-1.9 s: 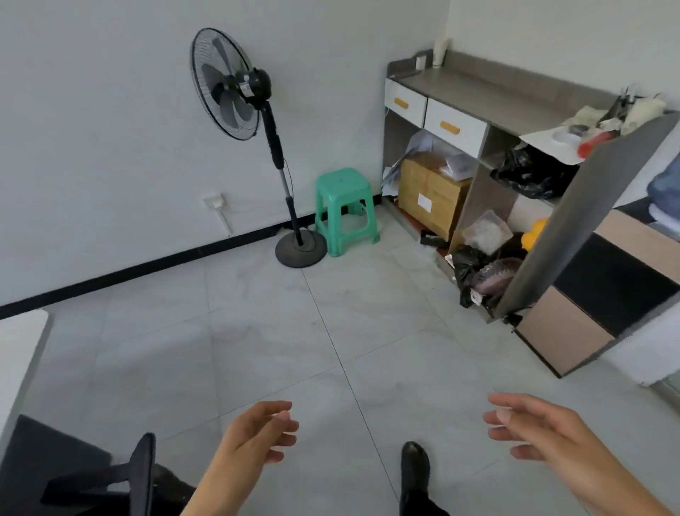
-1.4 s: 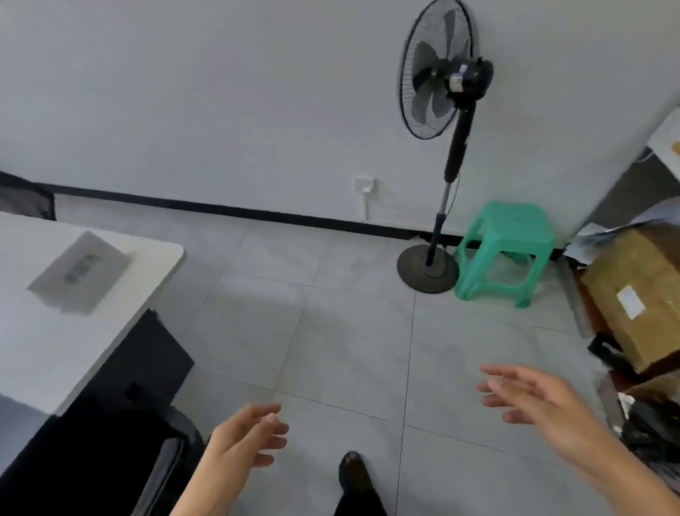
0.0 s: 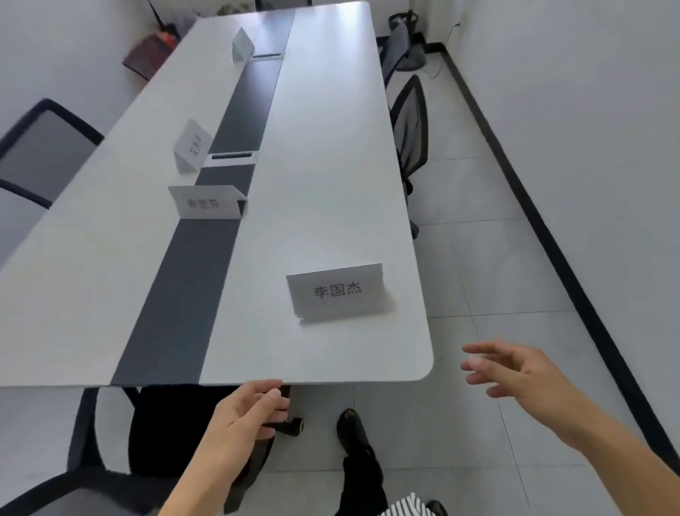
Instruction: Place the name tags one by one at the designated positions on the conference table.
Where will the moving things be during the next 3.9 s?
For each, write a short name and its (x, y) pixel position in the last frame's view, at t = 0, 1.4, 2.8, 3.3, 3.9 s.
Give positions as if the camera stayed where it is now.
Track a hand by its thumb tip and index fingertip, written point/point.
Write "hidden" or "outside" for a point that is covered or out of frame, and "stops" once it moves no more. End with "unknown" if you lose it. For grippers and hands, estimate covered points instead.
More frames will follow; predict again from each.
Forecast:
name tag reading 李国杰: (336, 291) (286, 252) (434, 201) (456, 159) (397, 77)
name tag reading 左铉封: hidden (328, 269) (542, 195) (550, 136) (474, 51)
left hand: (274, 392)/(284, 383) (246, 254)/(260, 254) (400, 213)/(406, 214) (429, 172)/(432, 175) (379, 96)/(381, 96)
right hand: (470, 361)/(461, 350) (326, 215)/(327, 217) (568, 201)/(554, 207) (569, 141)/(551, 158) (489, 56)/(478, 75)

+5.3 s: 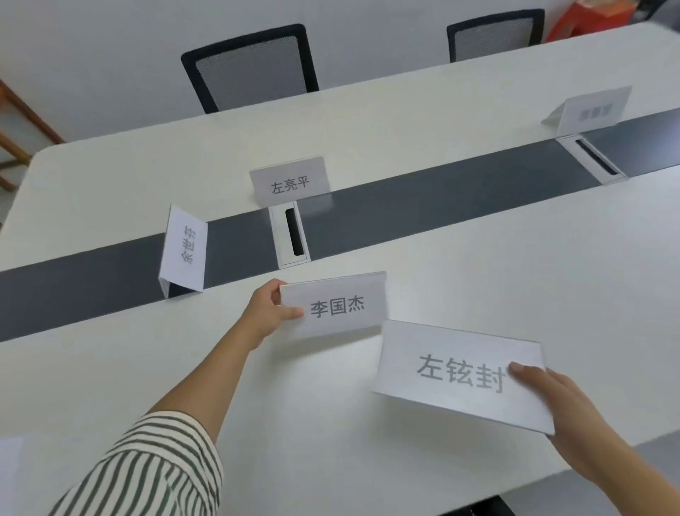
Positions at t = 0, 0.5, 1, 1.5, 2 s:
name tag reading 李国杰: (336, 305) (324, 297) (314, 271) (316, 269) (332, 284)
name tag reading 左铉封: (462, 375) (426, 345) (404, 336) (416, 342) (635, 467)
left hand: (302, 315)/(294, 296) (313, 300)/(318, 278) (303, 274)/(311, 257) (313, 272)/(308, 242) (419, 356)/(417, 345)
right hand: (512, 368)/(493, 373) (466, 346)/(451, 350) (446, 341)/(434, 346) (454, 351)/(444, 349) (669, 479)/(625, 455)

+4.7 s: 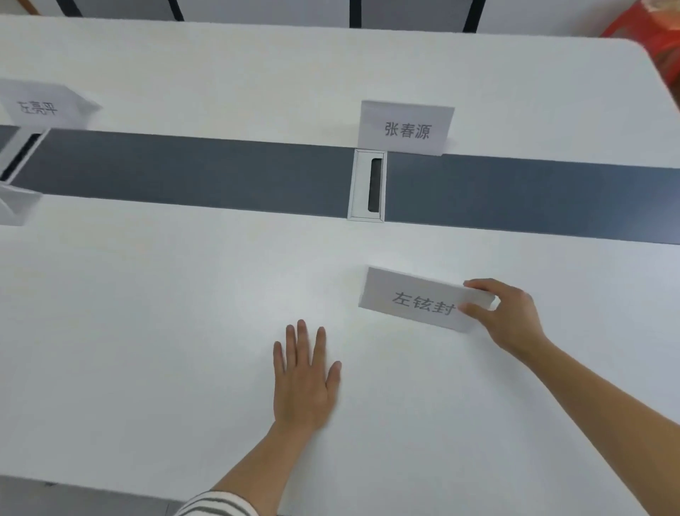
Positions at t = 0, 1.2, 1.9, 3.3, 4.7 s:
name tag reading 左铉封: (425, 302) (397, 242) (405, 236) stops
left hand: (333, 364)/(318, 337) (330, 359)/(315, 337) outside unknown
right hand: (462, 305)/(463, 289) (404, 247)/(414, 210) outside outside outside

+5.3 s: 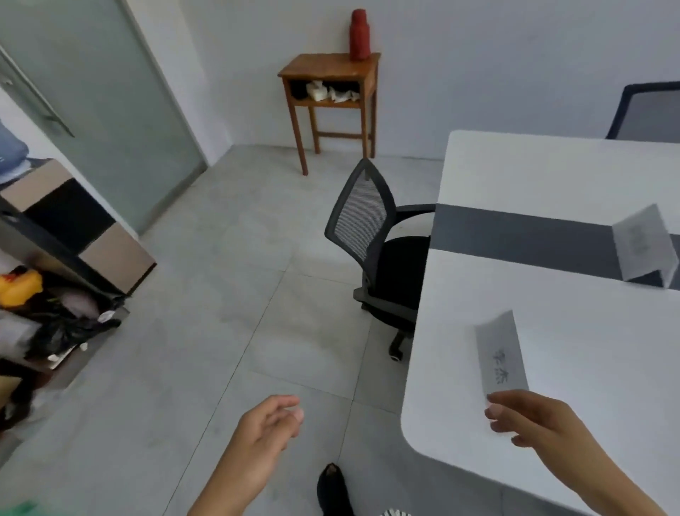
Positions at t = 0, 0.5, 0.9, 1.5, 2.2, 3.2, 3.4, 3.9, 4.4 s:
name tag reading 李杰: (503, 360) (503, 360) (503, 360) (509, 378) outside hidden hidden hidden hidden
left hand: (305, 416)/(308, 407) (420, 345)/(420, 342) (450, 364)/(447, 345) (451, 367)/(445, 348) (679, 509)/outside unknown
right hand: (493, 415)/(486, 410) (535, 408)/(551, 398) (501, 398)/(535, 392) (514, 410)/(532, 405) outside unknown

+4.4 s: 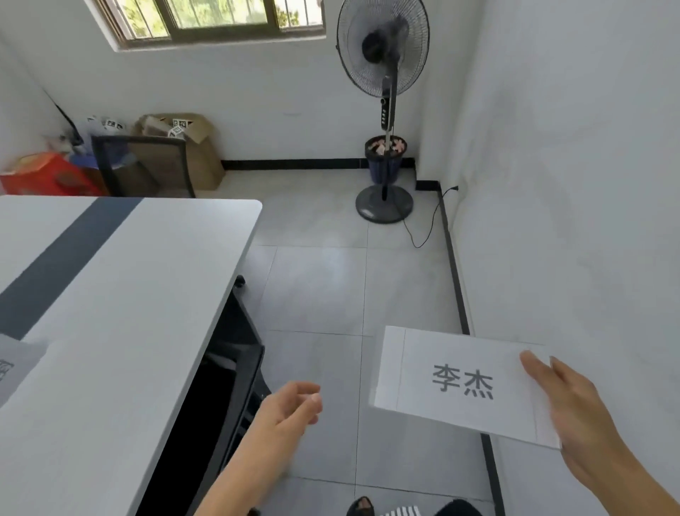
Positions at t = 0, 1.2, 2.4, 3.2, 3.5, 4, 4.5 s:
name tag reading 李杰: (463, 383) (351, 94) (175, 71) (57, 127) (52, 152) (41, 195) (40, 253)
left hand: (319, 397)/(326, 392) (304, 103)/(304, 108) (160, 93)/(158, 96) (102, 128)/(101, 134) (111, 167)/(116, 177) (114, 211)/(123, 224) (114, 213)/(125, 227)
right hand: (521, 353)/(511, 366) (365, 77)/(361, 83) (169, 52)/(169, 55) (26, 107)/(35, 109) (17, 134)/(25, 138) outside/(8, 182) (10, 239)/(7, 245)

